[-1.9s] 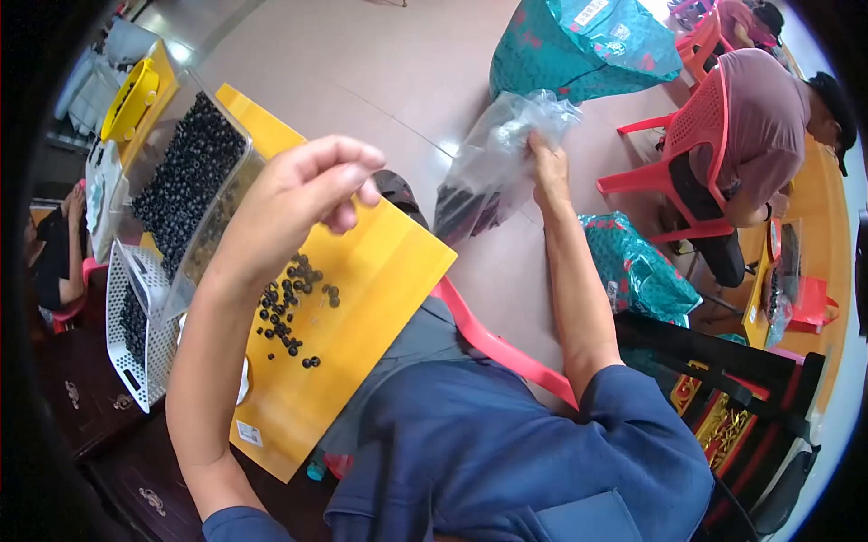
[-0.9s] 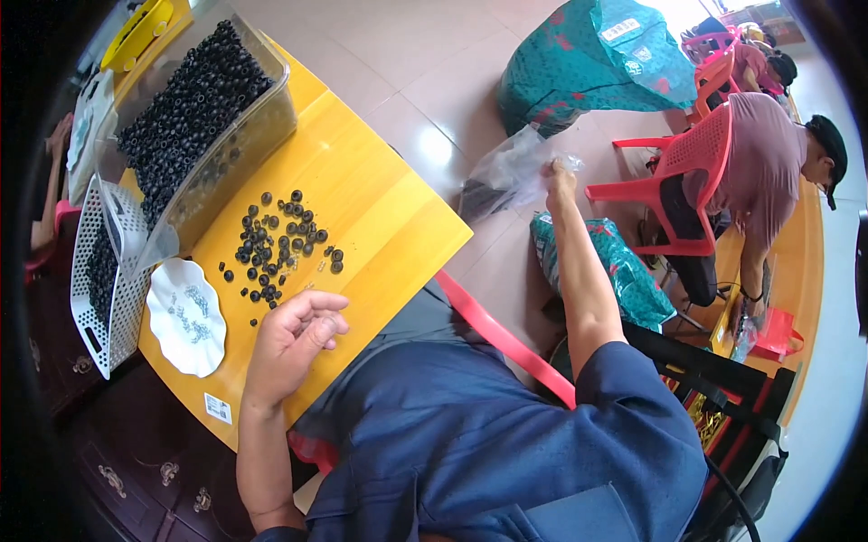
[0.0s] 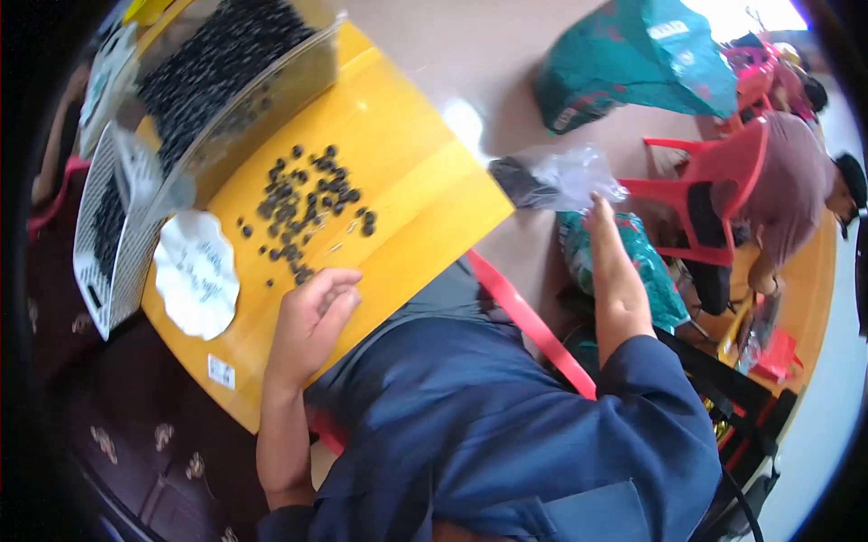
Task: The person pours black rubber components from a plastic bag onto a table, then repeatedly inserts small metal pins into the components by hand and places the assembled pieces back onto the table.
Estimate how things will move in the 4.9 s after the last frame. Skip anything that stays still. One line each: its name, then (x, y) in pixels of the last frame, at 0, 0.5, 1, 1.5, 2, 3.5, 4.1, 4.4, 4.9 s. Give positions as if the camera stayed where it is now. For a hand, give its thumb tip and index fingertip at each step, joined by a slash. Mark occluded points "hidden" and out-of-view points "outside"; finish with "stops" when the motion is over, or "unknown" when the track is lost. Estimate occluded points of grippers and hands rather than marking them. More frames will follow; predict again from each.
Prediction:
clear plastic bag of black parts: (559, 179) (549, 195) stops
round black rubber component: hidden hidden (255, 311) (255, 311) (255, 306) (281, 357) (309, 351) (315, 344) (298, 355)
left hand: (355, 294)/(357, 281) (307, 293)/(300, 276) (311, 304)/(297, 290) (314, 291)/(300, 278) (308, 281)/(299, 273) (343, 324)/(326, 315) (336, 331)/(319, 324) (332, 328)/(318, 321) (342, 326)/(324, 315)
right hand: (589, 190)/(591, 197) (567, 177)/(561, 179) (459, 157)/(453, 151) (394, 237)/(383, 230) (384, 242)/(374, 235) (344, 311)/(343, 318) (334, 320)/(333, 335) (334, 317)/(336, 331) (342, 315)/(346, 328)

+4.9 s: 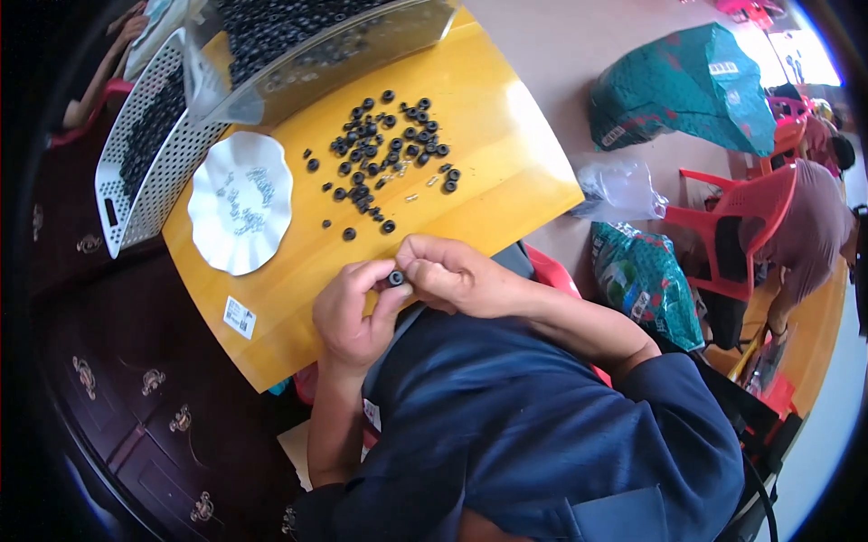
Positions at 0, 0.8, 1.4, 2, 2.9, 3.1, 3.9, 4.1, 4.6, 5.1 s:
round black rubber component: (395, 278) (347, 284) (371, 277) (434, 245) (482, 204) (467, 205) (441, 243) (428, 260) (420, 290) (456, 237)
small black plunger insert: hidden (436, 226) (424, 210) (424, 210) (424, 210) (424, 210) (424, 210) (424, 210) (424, 210) (413, 216)
small metal spring pin: (411, 198) (411, 198) (411, 198) hidden hidden (446, 219) hidden hidden hidden hidden
left hand: (401, 280)/(387, 264) (388, 275)/(382, 260) (412, 273)/(403, 255) (426, 234)/(419, 201) (413, 202)/(408, 199) (438, 221)/(437, 213) (458, 250)/(448, 245) (455, 266)/(442, 262) (462, 292)/(444, 270) (422, 218)/(426, 199)
right hand: (407, 267)/(406, 283) (453, 222)/(460, 216) (453, 215)/(458, 207) (464, 233)/(451, 236) (477, 207)/(458, 208) (483, 206)/(460, 202) (472, 228)/(450, 229) (465, 243)/(445, 247) (463, 272)/(445, 277) (493, 220)/(468, 224)

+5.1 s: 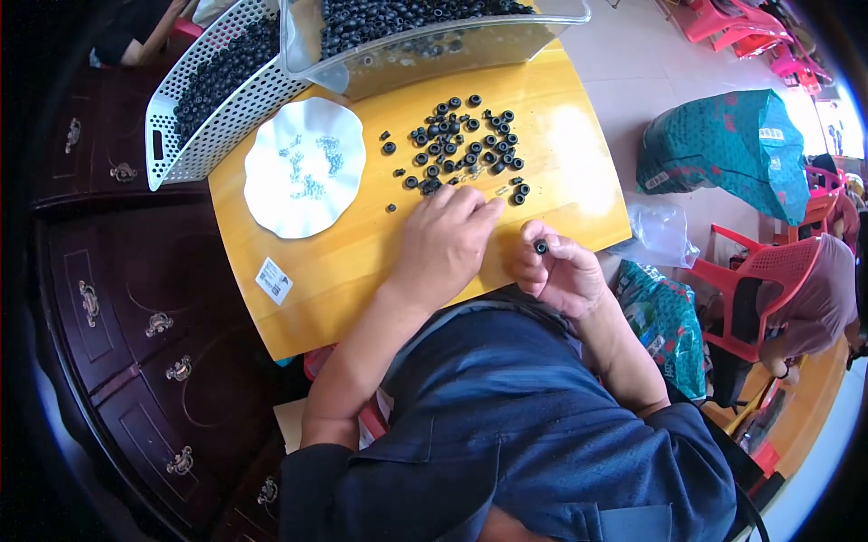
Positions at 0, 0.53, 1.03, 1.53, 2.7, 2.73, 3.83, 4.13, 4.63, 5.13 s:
round black rubber component: (540, 247) (534, 236) (476, 213) (461, 228) (451, 235) (452, 236) (446, 239) (446, 246) (454, 274) (451, 281)
small black plunger insert: (481, 219) (470, 224) (458, 228) (454, 229) hidden hidden hidden hidden hidden hidden
left hand: (488, 223)/(495, 206) (494, 222)/(488, 219) (466, 237)/(448, 227) (463, 243)/(445, 232) (449, 249)/(437, 233) (450, 249)/(437, 233) (443, 253)/(429, 247) (445, 260)/(428, 258) (466, 299)/(461, 258) (467, 296)/(451, 273)
right hand: (554, 239)/(530, 238) (550, 229)/(526, 228) (494, 206)/(473, 202) (474, 220)/(462, 217) (466, 229)/(455, 223) (464, 230)/(455, 225) (463, 234)/(449, 227) (459, 243)/(451, 236) (465, 275)/(458, 231) (463, 277)/(457, 242)

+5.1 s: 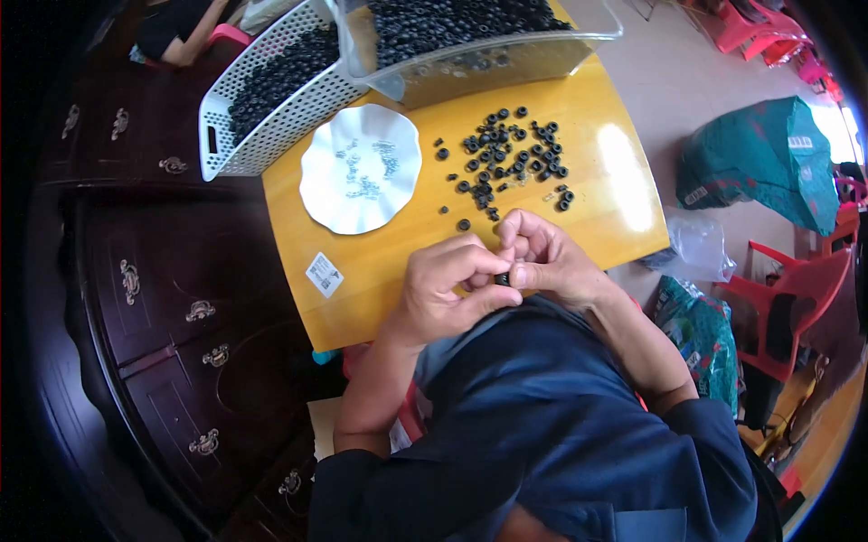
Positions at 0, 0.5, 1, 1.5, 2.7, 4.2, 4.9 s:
round black rubber component: (502, 279) (416, 208) hidden hidden hidden hidden hidden
round black rubber component: (464, 225) (464, 225) (464, 225) (467, 227) (586, 244) (558, 229) (566, 225)
left hand: (516, 294)/(503, 271) (428, 215)/(416, 200) (306, 128)/(301, 108) (472, 239)/(466, 221) (554, 204)/(548, 202) (543, 246)/(550, 225) (506, 239)/(505, 222)
right hand: (514, 275)/(509, 244) (519, 262)/(518, 234) (562, 233)/(563, 224) (520, 251)/(523, 246) (591, 235)/(572, 240) (561, 232)/(548, 224) (575, 223)/(560, 213)

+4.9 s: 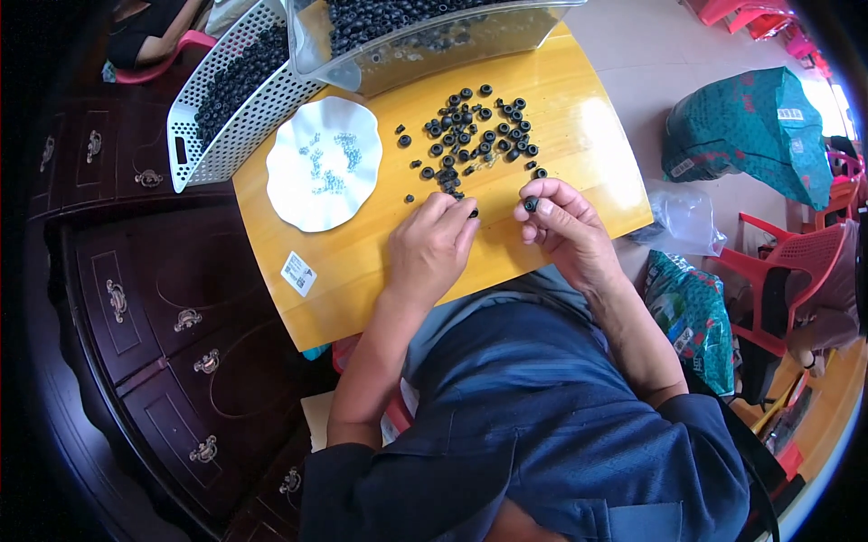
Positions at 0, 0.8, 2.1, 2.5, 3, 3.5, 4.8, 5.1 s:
round black rubber component: (530, 205) hidden (495, 217) (492, 222) (491, 224) (490, 238) (481, 256) (483, 257)
left hand: (472, 223)/(469, 206) (455, 214)/(461, 202) (488, 233)/(479, 221) (488, 233)/(479, 220) (485, 236)/(477, 227) (491, 251)/(483, 234) (481, 268)/(493, 238) (488, 270)/(490, 242)

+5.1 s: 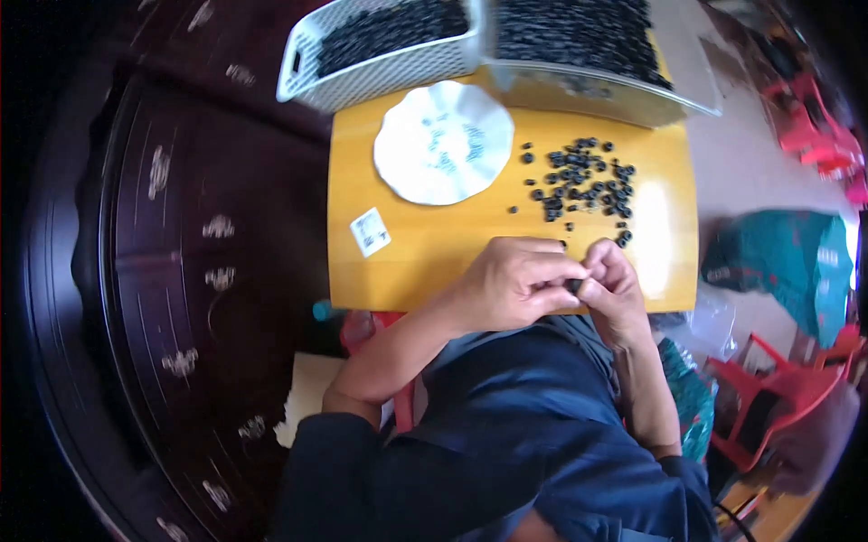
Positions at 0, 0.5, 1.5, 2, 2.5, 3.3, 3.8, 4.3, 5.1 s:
round black rubber component: (574, 286) (559, 284) (454, 282) (438, 272) (421, 262) (413, 272) (416, 275) (412, 276) (418, 288)
left hand: (570, 299)/(583, 276) (556, 306)/(547, 290) (452, 296)/(431, 292) (428, 293)/(414, 281) (367, 313)/(370, 311) (440, 428)/(439, 430) (435, 425)/(438, 431) (433, 394)/(435, 398) (462, 347)/(461, 352)
right hand: (580, 285)/(590, 267) (568, 283)/(584, 264) (446, 278)/(479, 244) (423, 275)/(464, 236) (404, 256)/(428, 251) (403, 263)/(410, 267) (405, 265)/(416, 270) (396, 266)/(414, 270) (405, 273)/(420, 277)

